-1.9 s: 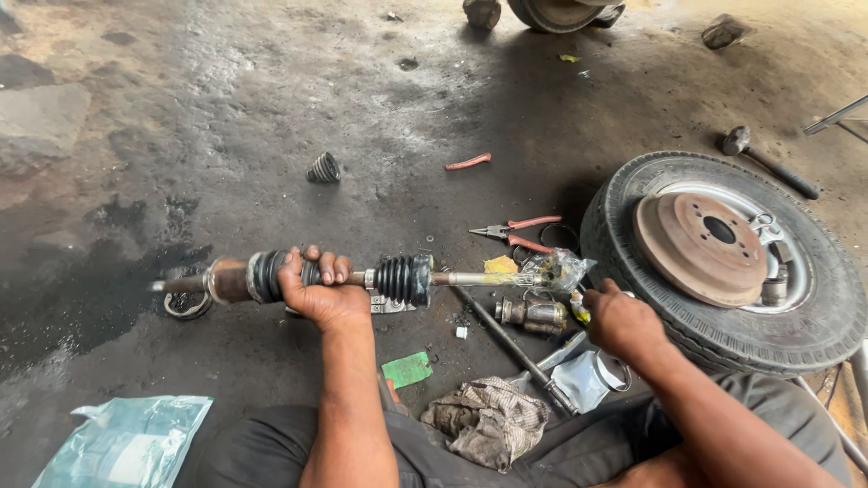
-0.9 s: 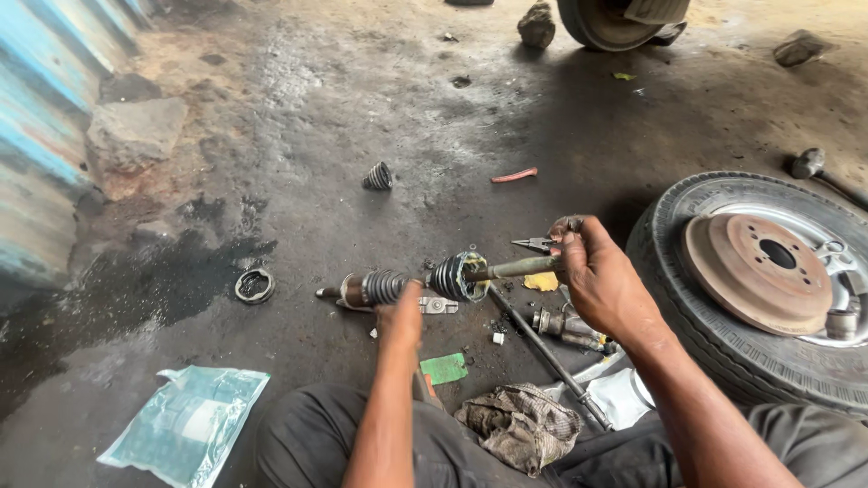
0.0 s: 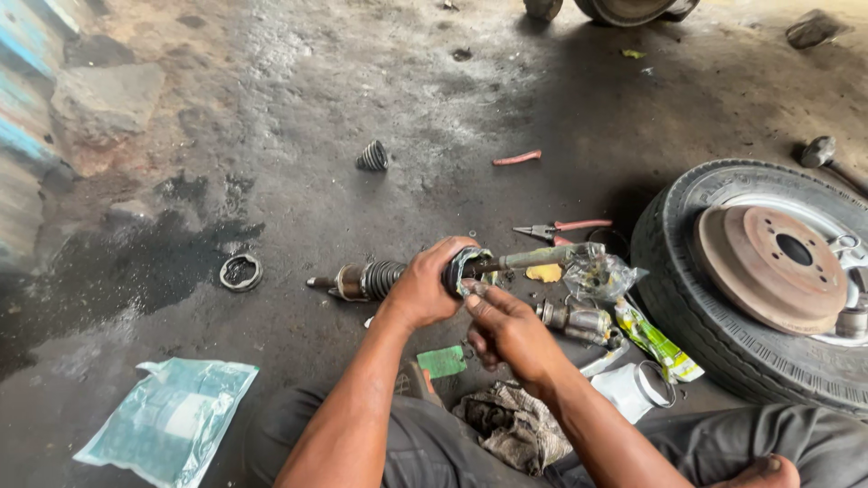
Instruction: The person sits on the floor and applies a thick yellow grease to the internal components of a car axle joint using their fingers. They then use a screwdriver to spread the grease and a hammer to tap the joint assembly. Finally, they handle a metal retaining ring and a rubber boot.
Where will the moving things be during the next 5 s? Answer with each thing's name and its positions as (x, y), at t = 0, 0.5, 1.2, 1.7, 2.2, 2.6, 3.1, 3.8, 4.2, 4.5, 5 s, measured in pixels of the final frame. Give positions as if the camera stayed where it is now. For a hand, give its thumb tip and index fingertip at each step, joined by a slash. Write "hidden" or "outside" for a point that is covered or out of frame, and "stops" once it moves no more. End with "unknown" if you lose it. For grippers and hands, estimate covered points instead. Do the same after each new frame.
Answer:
axle shaft with black rubber boots: (431, 274) (426, 276) (425, 285) (414, 263) (430, 249) (416, 248) (440, 272) (434, 293) (442, 279) stops
ring coated in yellow grease: (472, 271) (468, 274) (666, 230) (569, 227) stops
thick black rubber ring: (240, 272) (240, 272) (240, 272) (240, 272) (240, 272) (249, 267) (215, 234) (708, 292) (665, 286) (672, 275) (590, 274)
left hand: (471, 293)/(476, 248) (468, 293)/(478, 253) (466, 307)/(470, 255) (463, 276)/(450, 226) (466, 271)/(454, 219) (477, 271)/(457, 213) (485, 297)/(483, 245) (492, 317)/(489, 269) (494, 288)/(488, 240) stops
right hand: (470, 304)/(464, 290) (473, 298)/(473, 296) (635, 262)/(656, 251) (560, 259)/(578, 241) (260, 280)/(275, 273) (262, 285)/(250, 278) (224, 257)/(236, 246) (753, 319)/(719, 282) (701, 302)/(661, 276) (700, 296)/(669, 267) (573, 292)/(609, 248)

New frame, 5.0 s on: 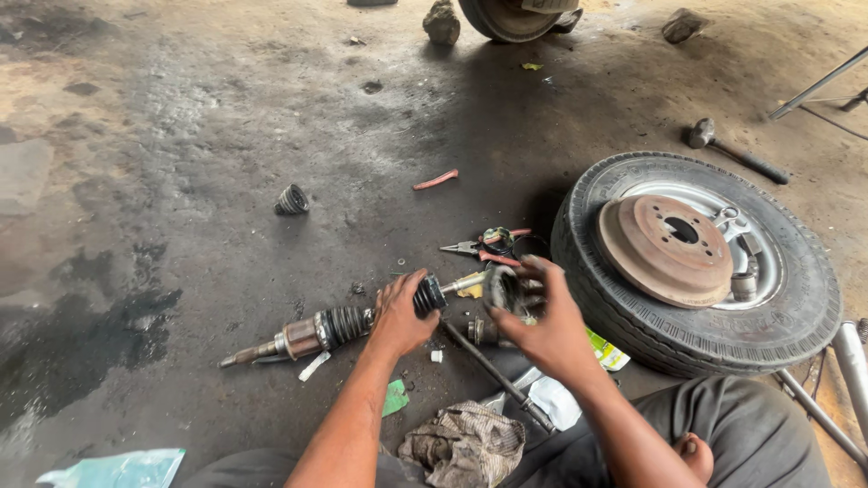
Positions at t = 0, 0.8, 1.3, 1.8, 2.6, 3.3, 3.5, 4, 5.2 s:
thick black rubber ring: (503, 294) (484, 297) (482, 300) (476, 304) (483, 304) (484, 302) (482, 303) (467, 321) (452, 345)
left hand: (436, 313)/(422, 268) (467, 317)/(458, 287) (462, 311)/(459, 292) (464, 318)/(456, 298) (474, 320)/(475, 308) (468, 312)/(473, 300) (464, 315)/(471, 303) (448, 331)/(456, 323) (441, 343)/(442, 353)
right hand: (494, 312)/(523, 262) (491, 290)/(491, 273) (489, 290)/(488, 276) (484, 296)/(486, 276) (488, 293)/(488, 273) (489, 289)/(490, 268) (487, 291)/(486, 271) (469, 312)/(467, 295) (451, 333)/(438, 325)

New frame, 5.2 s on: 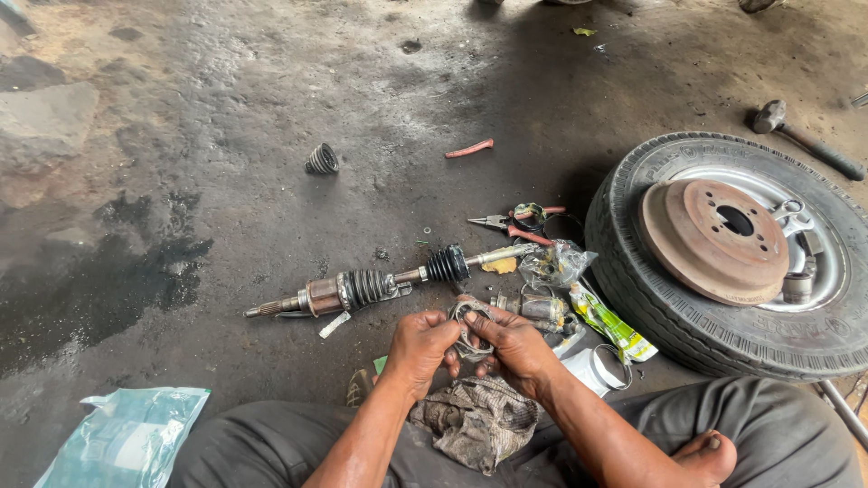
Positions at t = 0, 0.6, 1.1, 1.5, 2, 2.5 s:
thick black rubber ring: (472, 328) (482, 303) (480, 303) (478, 302) (477, 297) (586, 237)
thin metal retaining ring: (469, 325) (474, 299) (474, 300) (472, 299) (453, 299) (363, 241)
left hand: (461, 325)/(462, 335) (466, 315)/(466, 313) (474, 312)/(470, 311) (471, 307)/(470, 311) (441, 288)/(447, 281) (374, 257)/(327, 252)
right hand: (472, 316)/(460, 307) (475, 327)/(492, 286) (473, 323)/(494, 295) (471, 320)/(487, 299) (498, 309)/(505, 293) (607, 243)/(606, 230)

